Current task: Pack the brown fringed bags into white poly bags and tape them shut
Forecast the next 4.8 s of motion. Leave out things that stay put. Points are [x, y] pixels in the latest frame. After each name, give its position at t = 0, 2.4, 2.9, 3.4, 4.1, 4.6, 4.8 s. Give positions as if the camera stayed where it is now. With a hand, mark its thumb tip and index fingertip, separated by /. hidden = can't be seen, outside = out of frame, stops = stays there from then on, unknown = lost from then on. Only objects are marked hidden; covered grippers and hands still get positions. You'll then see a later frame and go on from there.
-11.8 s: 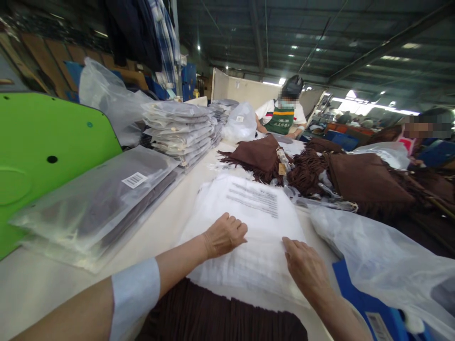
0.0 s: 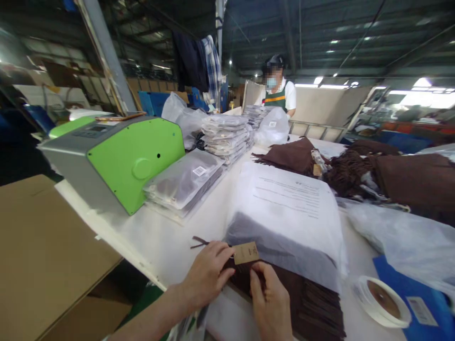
brown fringed bag: [288, 289] hidden hidden [275, 275] stops
small clear plastic bag: hidden hidden outside [396, 338] [281, 287] [276, 286] [276, 286]
right hand: [255, 271]/[251, 269] outside outside unknown

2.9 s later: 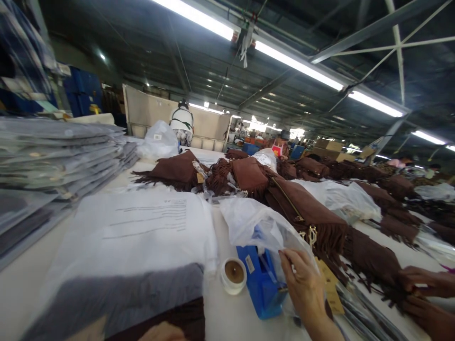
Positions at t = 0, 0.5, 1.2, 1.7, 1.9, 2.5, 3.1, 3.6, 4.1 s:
small clear plastic bag: [286, 260] [217, 320] outside outside outside [116, 334] outside [126, 337] [126, 337]

